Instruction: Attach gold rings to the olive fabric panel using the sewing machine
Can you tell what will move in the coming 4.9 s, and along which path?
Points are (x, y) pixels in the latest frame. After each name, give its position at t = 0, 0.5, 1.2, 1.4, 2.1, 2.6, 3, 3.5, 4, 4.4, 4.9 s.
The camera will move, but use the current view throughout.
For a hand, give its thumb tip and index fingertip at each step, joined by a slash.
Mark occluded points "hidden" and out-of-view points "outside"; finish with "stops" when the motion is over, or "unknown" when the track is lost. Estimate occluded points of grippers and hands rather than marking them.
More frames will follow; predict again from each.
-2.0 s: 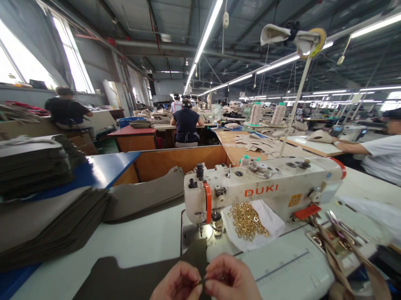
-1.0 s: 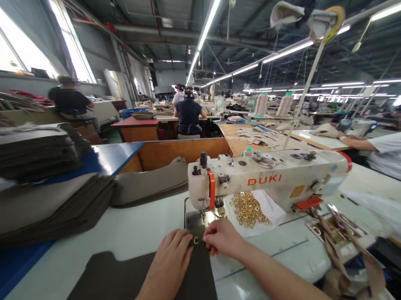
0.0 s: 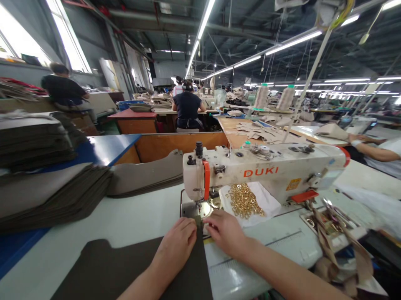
olive fabric panel: (138, 267) (143, 261) (145, 254) (147, 254) (145, 255) (141, 256) (149, 237) (153, 226) (154, 223) (150, 228) (147, 236)
left hand: (194, 228)/(198, 235) (194, 227)/(199, 234) (193, 227)/(201, 232) (194, 227)/(201, 231) (192, 231)/(201, 234) (187, 231)/(201, 231) (189, 217)/(202, 217) (192, 209)/(201, 212) (191, 210)/(201, 211) (191, 210)/(201, 211) (190, 219)/(199, 213)
right hand: (207, 227)/(202, 226) (210, 246)/(207, 244) (200, 251)/(198, 250) (200, 251)/(198, 250) (200, 249)/(198, 245) (202, 246)/(198, 240) (201, 229)/(200, 227) (202, 221)/(201, 223) (203, 220)/(202, 221) (202, 219)/(201, 220) (201, 232)/(198, 229)

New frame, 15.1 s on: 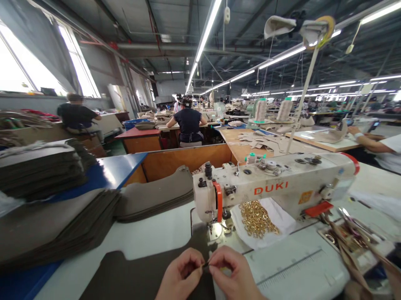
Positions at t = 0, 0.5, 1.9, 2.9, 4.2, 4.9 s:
olive fabric panel: (143, 277) (143, 277) (140, 294) (146, 297) (149, 295) (149, 293)
gold ring with fabric loop: (206, 265) (207, 264) (201, 258) hidden hidden hidden
left hand: (202, 269)/(198, 273) (205, 267)/(202, 265) (199, 267)/(202, 252) (203, 253)/(208, 260) stops

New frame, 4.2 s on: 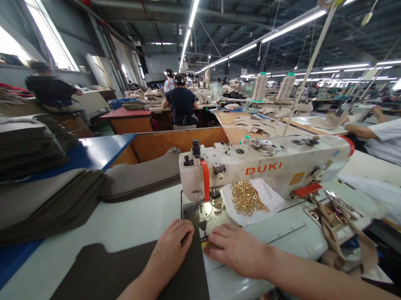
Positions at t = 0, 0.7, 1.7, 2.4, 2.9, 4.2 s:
left hand: (192, 229)/(195, 235) (192, 230)/(194, 236) (195, 227)/(196, 234) (194, 227)/(196, 234) (195, 227)/(197, 234) (183, 239)/(196, 231)
right hand: (213, 257)/(209, 251) (199, 260)/(203, 259) (200, 262)/(202, 259) (200, 258)/(198, 249) (200, 258)/(198, 250) (199, 251)/(198, 245)

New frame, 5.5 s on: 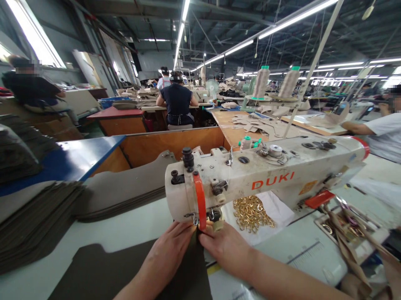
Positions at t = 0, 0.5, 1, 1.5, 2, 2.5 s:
olive fabric panel: (127, 268) (124, 274) (121, 278) (127, 269) (128, 267) (124, 271)
left hand: (188, 234)/(198, 229) (188, 236)/(199, 229) (187, 247)/(197, 232) (186, 245)/(195, 232) (187, 243)/(195, 231) (189, 242)/(196, 228)
right hand: (203, 243)/(203, 246) (201, 245)/(201, 244) (200, 259)/(199, 255) (199, 256)/(202, 254) (199, 254)/(203, 252) (199, 252)/(201, 250)

